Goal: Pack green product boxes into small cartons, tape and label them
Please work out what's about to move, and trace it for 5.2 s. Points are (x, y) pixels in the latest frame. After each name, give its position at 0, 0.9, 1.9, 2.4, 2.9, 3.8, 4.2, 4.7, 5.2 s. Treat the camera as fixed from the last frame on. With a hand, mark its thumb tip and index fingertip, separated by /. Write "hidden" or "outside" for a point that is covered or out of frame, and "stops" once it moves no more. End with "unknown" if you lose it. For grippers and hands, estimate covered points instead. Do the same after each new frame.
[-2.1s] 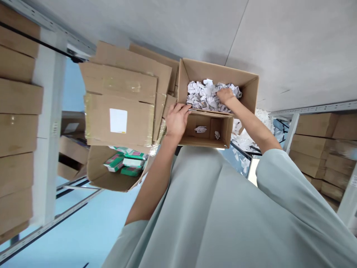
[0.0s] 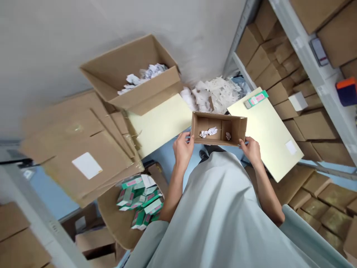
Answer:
small cardboard carton: (219, 130) (289, 127) (291, 123) (291, 123) (291, 123) (288, 125) (287, 127) (222, 112) (142, 111)
green and pink product box: (256, 99) (256, 99) (253, 100) (291, 116) (265, 129) (258, 130) (258, 130) (214, 118) (163, 115)
crumpled paper wad: (204, 134) (271, 124) (258, 124) (258, 124) (258, 124) (258, 124) (258, 124) (198, 122) (179, 121)
crumpled paper wad: (228, 136) (269, 140) (166, 108) stops
crumpled paper wad: (213, 131) (271, 128) (274, 125) (274, 125) hidden hidden hidden hidden hidden
left hand: (191, 136)/(191, 134) (266, 118)/(265, 117) (255, 106)/(253, 100) (291, 107)/(303, 99) (269, 123)/(274, 122) (273, 115)/(272, 113) (269, 114)/(268, 114) (195, 112)/(196, 114) (118, 132)/(121, 132)
right hand: (240, 139)/(240, 144) (287, 144)/(284, 147) (309, 142)/(301, 146) (331, 130)/(344, 123) (280, 135)/(280, 130) (295, 140)/(291, 143) (295, 144)/(291, 145) (245, 122)/(243, 124) (178, 102)/(181, 105)

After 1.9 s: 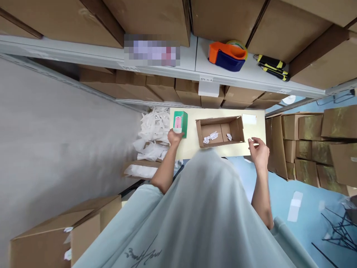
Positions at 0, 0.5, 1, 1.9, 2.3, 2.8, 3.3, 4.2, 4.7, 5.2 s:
small cardboard carton: (220, 132) (220, 132) (220, 132) (223, 130) (223, 137) (153, 225) outside outside outside outside
green and pink product box: (180, 124) (216, 122) (218, 131) (215, 132) (215, 132) (171, 182) (132, 239) (112, 259) stops
crumpled paper wad: (206, 139) (206, 139) (206, 139) (206, 139) (206, 139) (158, 218) (144, 240) outside stops
crumpled paper wad: hidden hidden hidden hidden hidden hidden hidden hidden (58, 226) outside
left hand: (185, 133)/(179, 129) (202, 136)/(203, 116) (211, 138)/(215, 129) (203, 137)/(201, 135) (197, 146)/(198, 145) (135, 255)/(137, 254) outside outside outside outside
right hand: (250, 138)/(250, 139) (250, 134)/(255, 114) (229, 134)/(226, 127) (242, 133)/(243, 135) (244, 140)/(243, 142) (183, 198)/(186, 194) outside/(120, 258) outside (64, 245)/(67, 239) outside

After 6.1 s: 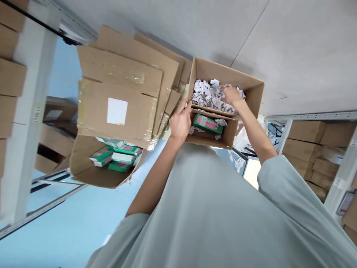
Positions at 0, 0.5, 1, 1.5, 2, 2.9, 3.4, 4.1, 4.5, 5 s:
small cardboard carton: (211, 129) (212, 128) (210, 128) (211, 129) (210, 127) (212, 127) (212, 129) (210, 146) (231, 191) (245, 214)
green and pink product box: (208, 124) (208, 124) (208, 124) (208, 124) (208, 124) (208, 124) (208, 124) (212, 143) (231, 184) (244, 208)
crumpled paper wad: (192, 130) (192, 130) (192, 130) (192, 130) (192, 130) (192, 130) (192, 130) (195, 145) (220, 176) (241, 197)
crumpled paper wad: (218, 137) (218, 137) (218, 137) (218, 137) (218, 137) (218, 137) (219, 146) (221, 159) (228, 203) (238, 224)
crumpled paper wad: (221, 122) (221, 122) (221, 122) (221, 122) (221, 122) (221, 122) (224, 131) (226, 143) (240, 195) (248, 221)
crumpled paper wad: hidden hidden hidden (223, 126) (215, 121) (215, 121) (215, 121) (220, 140) (237, 187) (248, 212)
crumpled paper wad: hidden hidden hidden hidden (211, 93) (233, 97) (207, 121) (217, 145) (235, 190) (248, 215)
left hand: (189, 110)/(192, 101) (189, 110)/(193, 100) (189, 111)/(193, 101) (190, 111)/(192, 100) (189, 111)/(193, 101) (189, 110)/(193, 100) (196, 110)/(188, 95) (189, 143)/(189, 134) (219, 175)/(222, 166) (246, 198)/(247, 191)

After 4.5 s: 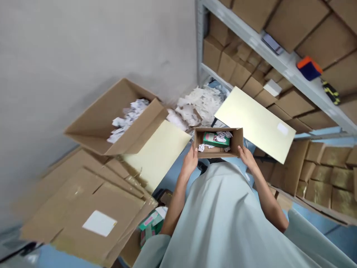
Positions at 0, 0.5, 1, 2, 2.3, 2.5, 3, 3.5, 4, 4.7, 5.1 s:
small cardboard carton: (219, 142) (252, 136) (270, 118) (267, 116) (268, 117) (267, 117) (267, 117) (267, 116) (270, 116) (269, 113) (269, 113)
green and pink product box: (216, 139) (247, 135) (264, 121) hidden hidden hidden hidden hidden hidden hidden hidden
orange and blue tape dispenser: (310, 69) (310, 69) (310, 69) (310, 69) (310, 69) (310, 69) (310, 69) (310, 69) (310, 69) (302, 66) (294, 92)
crumpled paper wad: (201, 147) (237, 134) (260, 117) hidden hidden hidden hidden hidden hidden hidden hidden
crumpled paper wad: (227, 149) (256, 145) (275, 129) hidden hidden hidden hidden hidden hidden hidden hidden
crumpled paper wad: (228, 135) (261, 135) (277, 121) hidden hidden hidden hidden hidden hidden hidden hidden
crumpled paper wad: (221, 135) (253, 132) (269, 119) hidden hidden hidden hidden hidden hidden hidden hidden
crumpled paper wad: (219, 138) (252, 134) (271, 119) hidden hidden hidden hidden hidden hidden hidden hidden
left hand: (196, 148)/(194, 142) (234, 130)/(232, 127) (256, 113)/(251, 110) (260, 112)/(258, 111) (261, 111)/(258, 110) (260, 111)/(257, 110) (259, 111)/(257, 110) (258, 110)/(256, 110) (261, 106)/(259, 108) (291, 86)/(294, 88) (285, 101)/(285, 99)
right hand: (237, 145)/(235, 149) (265, 147)/(259, 147) (279, 128)/(278, 126) (272, 123)/(273, 122) (273, 120)/(273, 121) (273, 120)/(273, 122) (274, 120)/(273, 123) (275, 120)/(273, 123) (289, 103)/(288, 104) (302, 74)/(304, 70) (293, 96)/(289, 96)

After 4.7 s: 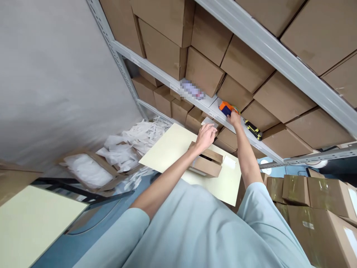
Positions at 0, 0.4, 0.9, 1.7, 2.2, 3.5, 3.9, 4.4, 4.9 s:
small cardboard carton: (205, 161) (205, 161) (205, 161) (205, 161) (205, 161) (198, 155) (202, 157) (205, 159) (206, 160)
orange and blue tape dispenser: (228, 109) (216, 138) (211, 148) (209, 157) (213, 163) (202, 153) (209, 154) (239, 170) (239, 172)
left hand: (213, 132)/(217, 133) (206, 150)/(207, 147) (198, 155)/(200, 152) (203, 152)/(203, 155) (182, 146)/(181, 148) (189, 152)/(188, 153) (191, 153)/(188, 154) stops
right hand: (228, 116)/(231, 112) (213, 144)/(214, 141) (201, 155)/(199, 152) (208, 168)/(209, 168) (213, 170)/(215, 172) (202, 155)/(210, 162) (210, 158)/(217, 164) (238, 173)/(243, 175) (239, 174)/(241, 176)

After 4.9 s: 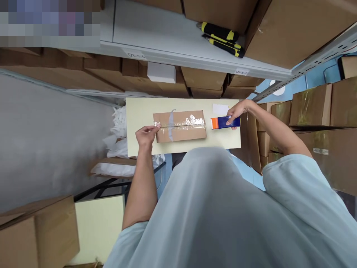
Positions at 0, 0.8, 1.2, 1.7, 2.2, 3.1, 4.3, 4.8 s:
small cardboard carton: (180, 126) (183, 127) (180, 130) (180, 130) (180, 126) (171, 122) (130, 142) (130, 142)
orange and blue tape dispenser: (225, 122) (217, 109) (174, 28) (170, 31) (170, 25) (170, 25) (163, 20) (169, 107)
left hand: (160, 126)/(156, 128) (166, 117)/(160, 110) (180, 64)/(171, 27) (170, 105)/(160, 90) (169, 124)/(161, 128) (147, 128)/(142, 119) (147, 69)/(136, 46) (169, 125)/(169, 122)
right hand: (224, 126)/(230, 125) (213, 116)/(215, 112) (179, 45)/(178, 36) (180, 57)/(182, 28) (191, 122)/(204, 114) (196, 123)/(198, 124) (166, 34)/(171, 19) (171, 120)/(174, 112)

